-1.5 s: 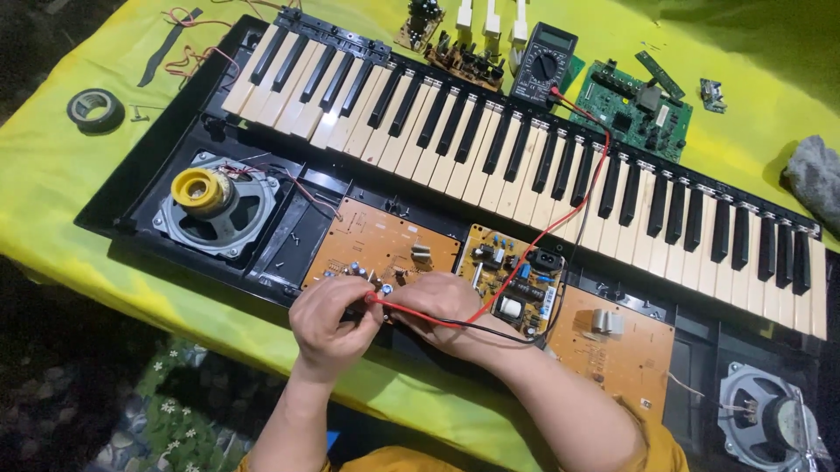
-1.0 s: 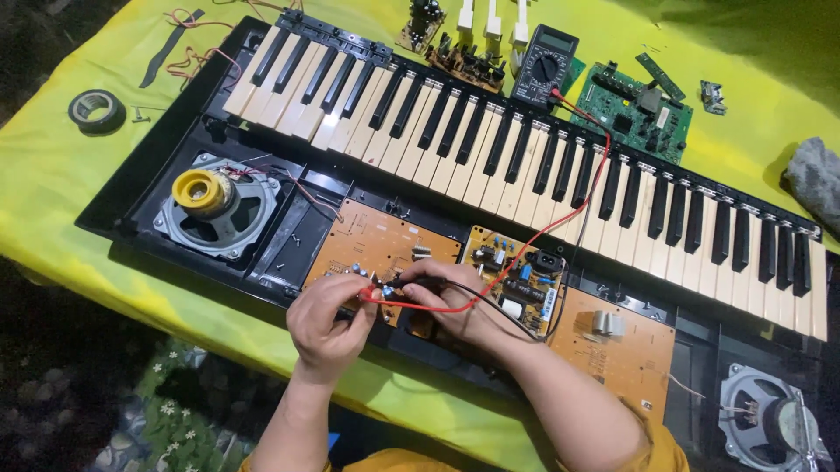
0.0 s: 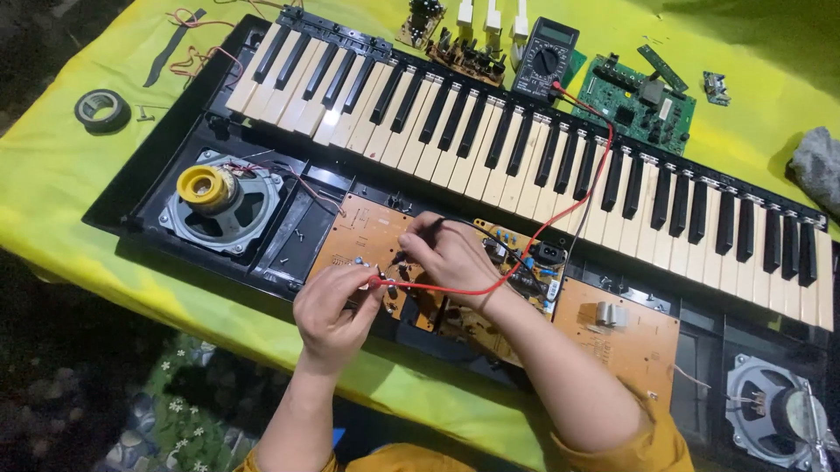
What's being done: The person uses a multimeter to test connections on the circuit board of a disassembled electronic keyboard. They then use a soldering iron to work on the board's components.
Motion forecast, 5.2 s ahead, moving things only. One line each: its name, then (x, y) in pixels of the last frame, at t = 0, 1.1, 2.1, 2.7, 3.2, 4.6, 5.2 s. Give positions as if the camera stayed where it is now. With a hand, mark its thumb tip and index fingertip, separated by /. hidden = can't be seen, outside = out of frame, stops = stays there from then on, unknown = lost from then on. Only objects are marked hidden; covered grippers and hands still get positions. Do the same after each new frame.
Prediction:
red multimeter probe: (375, 282) (375, 285) (373, 280) (371, 283) (356, 275) (423, 332) (538, 306)
black multimeter probe: (409, 244) (406, 237) (405, 248) (405, 250) (378, 276) (395, 325) (548, 305)
left hand: (382, 282)/(376, 279) (383, 283)/(374, 279) (382, 277)/(376, 277) (382, 282)/(374, 281) (360, 281)/(362, 272) (383, 335)/(378, 326) (323, 266)/(320, 265)
right hand: (400, 238)/(405, 242) (388, 239)/(395, 244) (386, 253)/(395, 258) (385, 255)/(394, 259) (371, 285)/(378, 285) (406, 345)/(402, 333) (513, 324)/(518, 340)

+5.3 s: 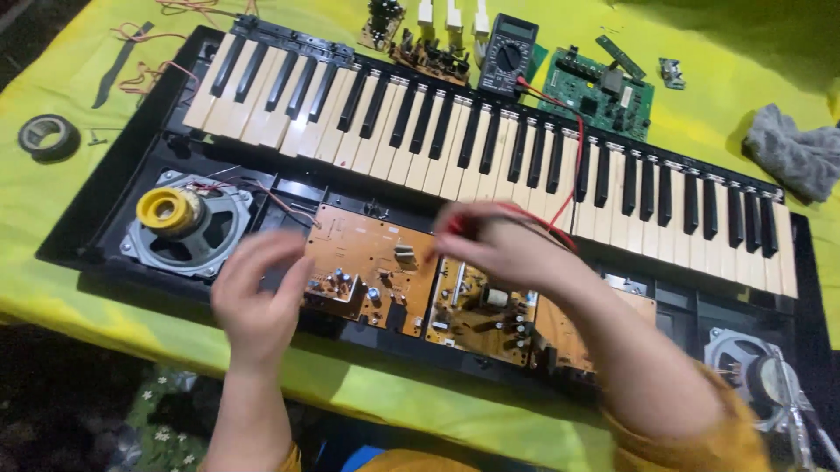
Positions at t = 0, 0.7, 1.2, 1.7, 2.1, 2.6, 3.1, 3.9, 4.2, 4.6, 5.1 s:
red multimeter probe: (454, 227) (335, 229) (328, 240) (323, 241) (319, 240) (319, 242) stops
black multimeter probe: (466, 228) (363, 225) (382, 217) (375, 222) (376, 223) (378, 223) (381, 223) (375, 228) (376, 228) (369, 215) (374, 222)
left hand: (315, 251)/(305, 249) (340, 241)/(338, 225) (342, 245)/(334, 243) (337, 244)/(328, 239) (331, 244)/(323, 238) (331, 246)/(324, 241) stops
right hand: (427, 255)/(434, 266) (350, 229)/(351, 228) (366, 224)/(368, 223) (360, 226)/(359, 222) (358, 226)/(358, 225) (359, 229)/(358, 225) (365, 229)/(362, 226) (359, 235)/(354, 229) (359, 235)/(354, 229) (371, 215)/(367, 208) (366, 223)/(363, 218)

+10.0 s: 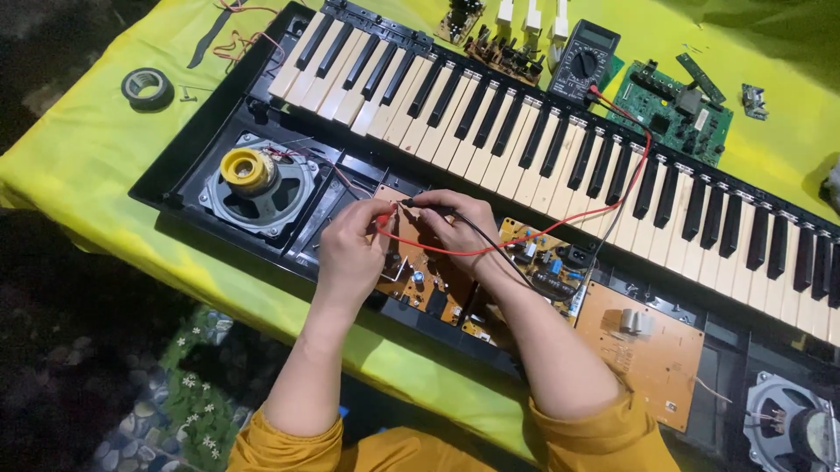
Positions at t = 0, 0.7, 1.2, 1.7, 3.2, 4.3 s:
red multimeter probe: (383, 220) (380, 215) (373, 215) (370, 214) (371, 205) (377, 209)
black multimeter probe: (419, 203) (415, 217) (409, 216) (405, 226) (403, 232) (412, 234)
left hand: (389, 222)/(392, 212) (385, 221)/(384, 211) (375, 220)/(377, 209) (372, 222)/(373, 210) (375, 220)/(370, 210) (382, 227)/(378, 214)
right hand: (421, 209)/(412, 198) (410, 218)/(405, 210) (411, 217)/(400, 203) (400, 229)/(387, 214) (401, 235)/(393, 228) (414, 235)/(408, 232)

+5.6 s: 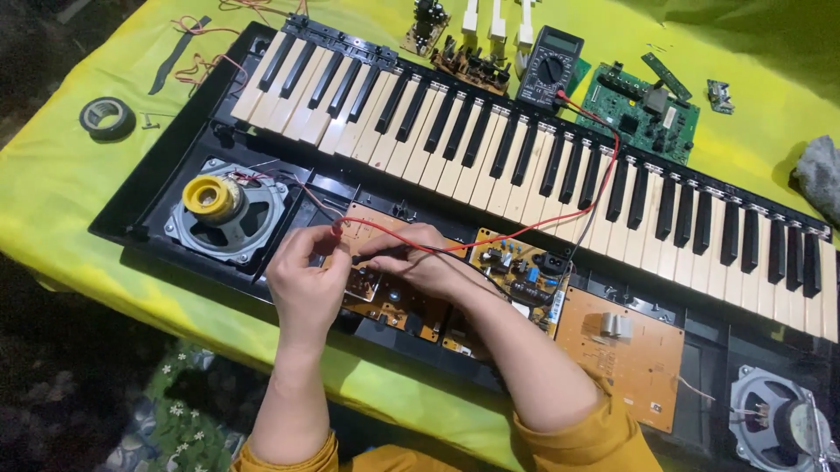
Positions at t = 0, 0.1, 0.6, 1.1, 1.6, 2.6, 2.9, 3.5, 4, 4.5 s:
right hand: (368, 264)/(357, 251) (368, 264)/(357, 251) (376, 254)/(370, 249) (374, 251)/(372, 251) (377, 251)/(376, 252) (368, 256)/(363, 251) (363, 257)/(360, 251) (370, 254)/(367, 251) (374, 255)/(373, 254) (374, 250)/(376, 246)

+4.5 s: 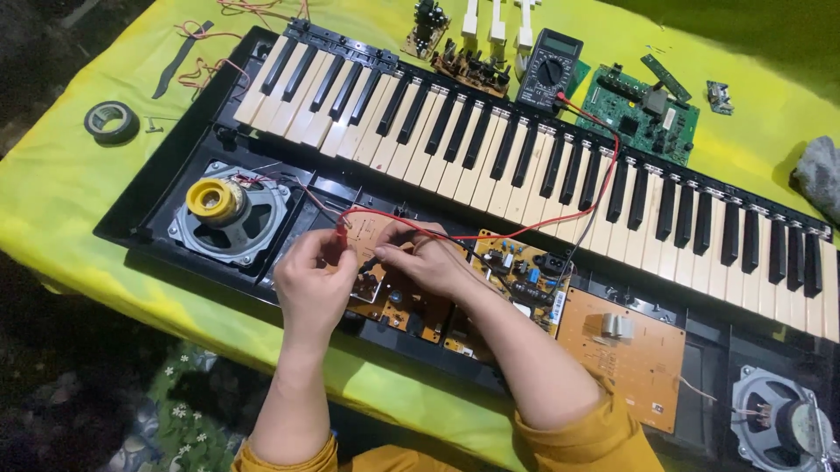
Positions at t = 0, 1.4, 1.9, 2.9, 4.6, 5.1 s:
red multimeter probe: (343, 232) (342, 234) (372, 244) hidden (831, 329) (829, 329)
black multimeter probe: (392, 248) (382, 260) (396, 249) hidden outside outside
left hand: (346, 251)/(342, 245) (343, 249)/(342, 242) (370, 252)/(374, 239) (367, 261)/(361, 256) (371, 273)/(364, 249) unknown
right hand: (375, 252)/(378, 248) (365, 265)/(360, 257) (370, 254)/(366, 247) unknown

